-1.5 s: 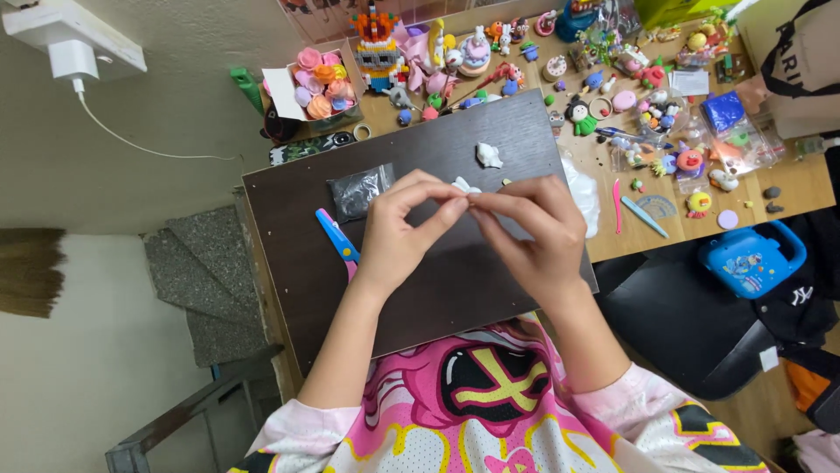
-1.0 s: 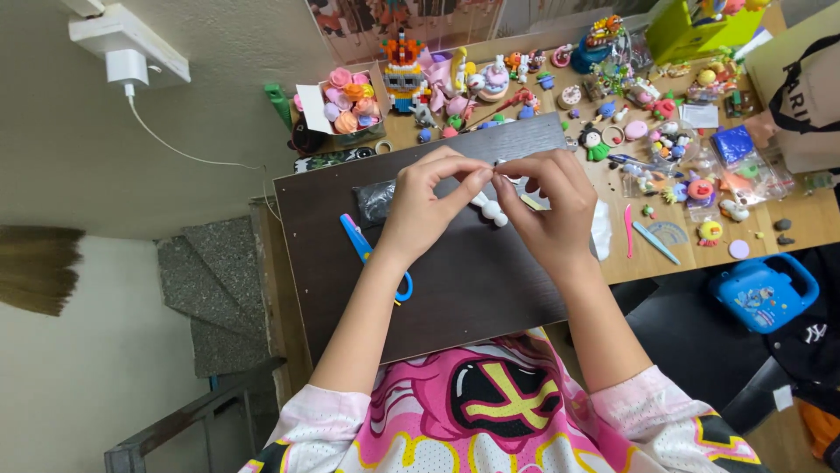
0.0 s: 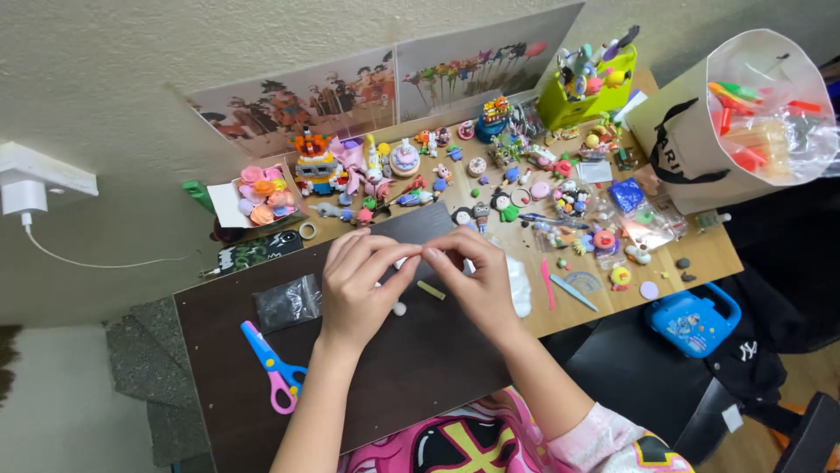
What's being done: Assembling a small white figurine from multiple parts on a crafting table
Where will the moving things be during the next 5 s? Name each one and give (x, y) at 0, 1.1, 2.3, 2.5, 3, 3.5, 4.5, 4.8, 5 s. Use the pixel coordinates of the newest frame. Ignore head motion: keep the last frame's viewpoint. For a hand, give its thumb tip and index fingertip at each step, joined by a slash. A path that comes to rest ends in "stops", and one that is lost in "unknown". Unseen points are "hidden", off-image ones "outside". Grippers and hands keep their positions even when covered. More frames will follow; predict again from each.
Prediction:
tiny white clay piece: (423, 250) (417, 275) (417, 264) (415, 264) (408, 278) (401, 288) (404, 293) (411, 301) (412, 298)
left hand: (416, 251)/(418, 250) (414, 273)/(410, 275) (408, 270)/(405, 266) (407, 269)/(405, 266) (396, 279)/(401, 277) (401, 290)/(400, 288) (403, 304)/(401, 293) (408, 307)/(408, 301) (398, 296)/(401, 290)
right hand: (423, 250)/(422, 250) (418, 278)/(419, 270) (429, 259)/(421, 261) (424, 263)/(413, 261) (410, 280)/(403, 263) (414, 276)/(407, 290) (410, 287)/(407, 295) (411, 299)/(415, 301) (462, 255)/(468, 262)

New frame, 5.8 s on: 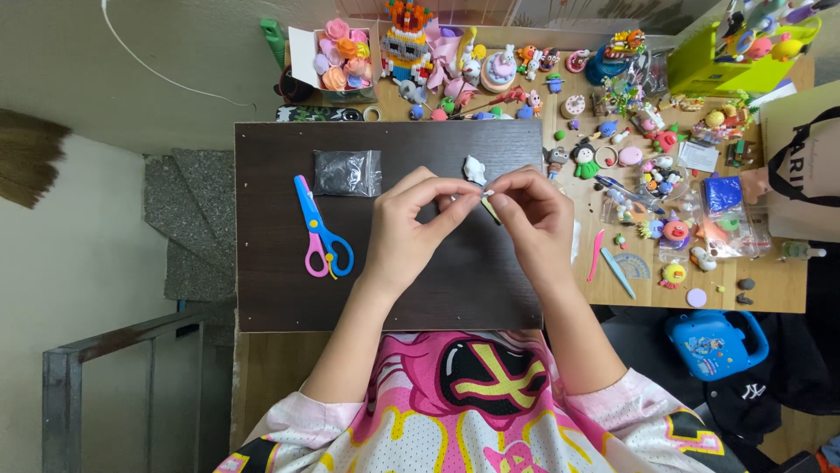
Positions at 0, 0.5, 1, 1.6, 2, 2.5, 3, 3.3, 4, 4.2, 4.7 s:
tiny white clay piece: (487, 193) (487, 205) (507, 174) hidden hidden hidden (484, 203) (480, 202) (471, 200) stops
left hand: (477, 197)/(478, 188) (480, 208)/(482, 200) (442, 170)/(453, 172) (439, 172)/(438, 171) (446, 176)/(451, 181) (461, 186)/(469, 187) (465, 192)/(469, 187) (455, 198)/(456, 201) (461, 198)/(462, 202) (464, 200)/(465, 204) (460, 200)/(461, 197)
right hand: (490, 194)/(491, 191) (486, 207)/(487, 208) (519, 177)/(507, 181) (521, 165)/(516, 164) (513, 169)/(518, 168) (511, 175)/(502, 183) (498, 183)/(489, 196) (489, 194)/(485, 194) (471, 204)/(475, 200) (472, 203)/(468, 203) (480, 198)/(472, 192)

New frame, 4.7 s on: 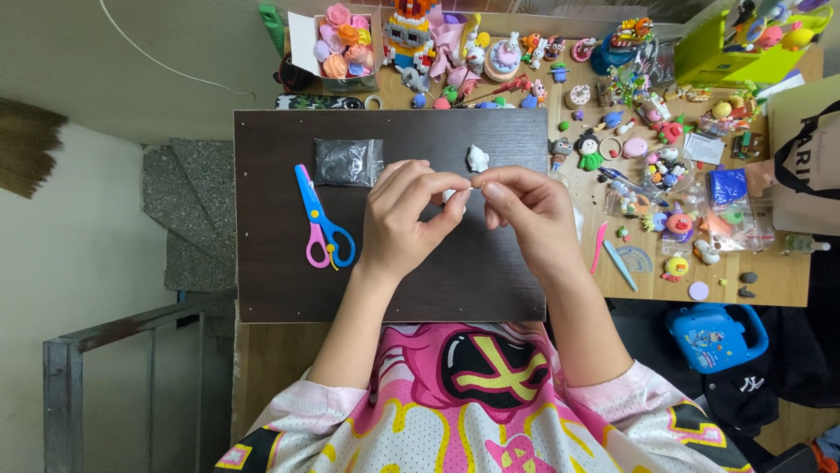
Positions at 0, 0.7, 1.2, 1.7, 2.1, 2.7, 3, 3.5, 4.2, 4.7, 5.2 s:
tiny white clay piece: (472, 185) hidden hidden (477, 179) hidden hidden hidden hidden (432, 218) (420, 224) (421, 227)
left hand: (465, 187)/(466, 185) (453, 192)/(457, 195) (452, 181)/(461, 182) (473, 180)/(472, 172) (455, 166)/(461, 164) (445, 166)/(454, 184) (451, 172)/(453, 173) (383, 184)/(396, 209) (387, 206)/(388, 201) (394, 208)/(390, 209) (408, 228)/(395, 228)
right hand: (485, 186)/(476, 180) (487, 191)/(483, 187) (477, 193)/(475, 182) (482, 186)/(476, 179) (510, 163)/(510, 161) (508, 158)/(501, 173) (520, 156)/(510, 161) (506, 181)/(510, 182) (438, 220)/(440, 212) (435, 222)/(437, 219) (434, 226)/(436, 221)

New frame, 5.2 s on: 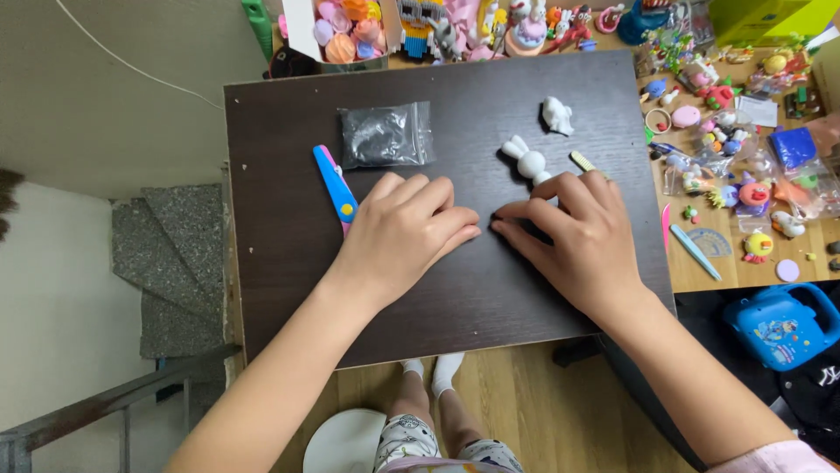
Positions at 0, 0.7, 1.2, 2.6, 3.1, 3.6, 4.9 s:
white clay bunny figurine: (529, 163) (529, 163) (529, 163) (511, 210) (494, 221) (496, 228) (496, 231)
tiny white clay piece: (493, 219) (514, 202) (531, 189) stops
left hand: (478, 222)/(459, 224) (479, 228)/(467, 225) (478, 231)/(468, 228) (491, 251)/(470, 158) (495, 241)/(499, 201) (495, 246)/(504, 208) (500, 247)/(506, 215)
right hand: (505, 219)/(511, 210) (542, 256)/(547, 200) (535, 195)/(553, 169) (527, 222)/(534, 192) (519, 235)/(515, 204) (521, 237)/(512, 213) (521, 243)/(518, 220)

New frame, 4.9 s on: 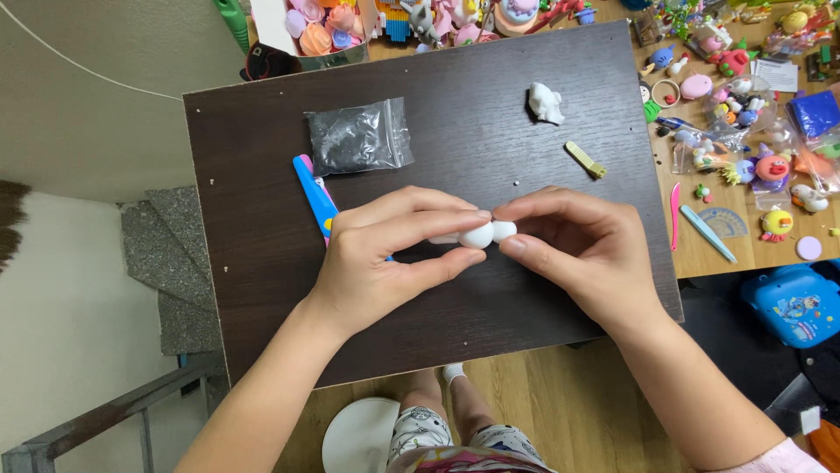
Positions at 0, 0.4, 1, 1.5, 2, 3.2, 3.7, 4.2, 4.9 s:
white clay bunny figurine: (476, 234) (474, 232) (475, 231) (473, 236) (469, 227) (466, 194) (517, 141) (518, 135) (518, 135)
left hand: (480, 252)/(484, 218) (480, 252)/(480, 218) (479, 251)/(476, 208) (476, 255)/(476, 215) (482, 248)/(466, 214) (474, 217)/(468, 168) (521, 153)/(529, 137) (470, 188)/(475, 158) (453, 228)/(452, 227)
right hand: (506, 244)/(503, 218) (505, 239)/(499, 215) (507, 248)/(502, 202) (501, 263)/(511, 210) (502, 224)/(503, 191) (563, 258)/(587, 151) (561, 242)/(560, 192) (512, 242)/(515, 181) (501, 261)/(506, 188)

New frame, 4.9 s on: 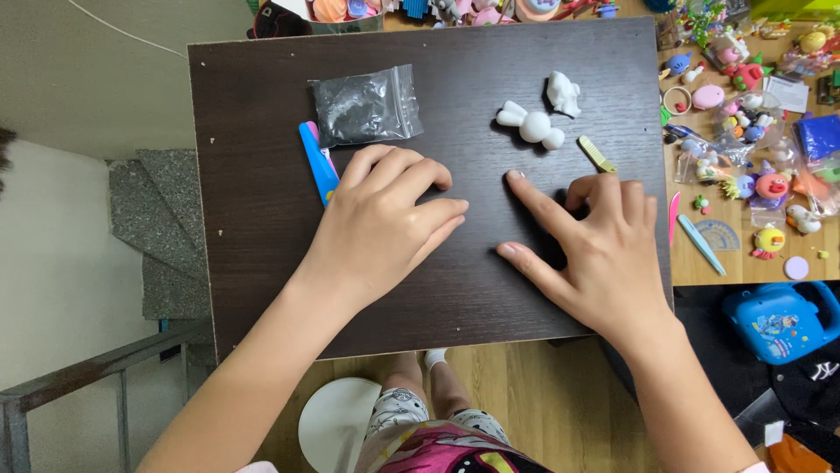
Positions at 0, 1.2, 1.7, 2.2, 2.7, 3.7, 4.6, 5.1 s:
tiny white clay piece: (517, 173) hidden (537, 173) (530, 168) (529, 186) stops
left hand: (460, 212)/(459, 211) (468, 205)/(456, 207) (466, 206)/(456, 209) (469, 212)/(454, 214) (466, 207)/(458, 213) (457, 172)/(471, 164) (459, 174)/(469, 169) (459, 175)/(463, 177)
right hand: (504, 250)/(516, 177) (511, 249)/(538, 165) (544, 230)/(560, 170) (521, 225)/(536, 170) (576, 224)/(575, 200) (486, 282)/(496, 205) (517, 269)/(523, 197) (483, 219)/(496, 207)

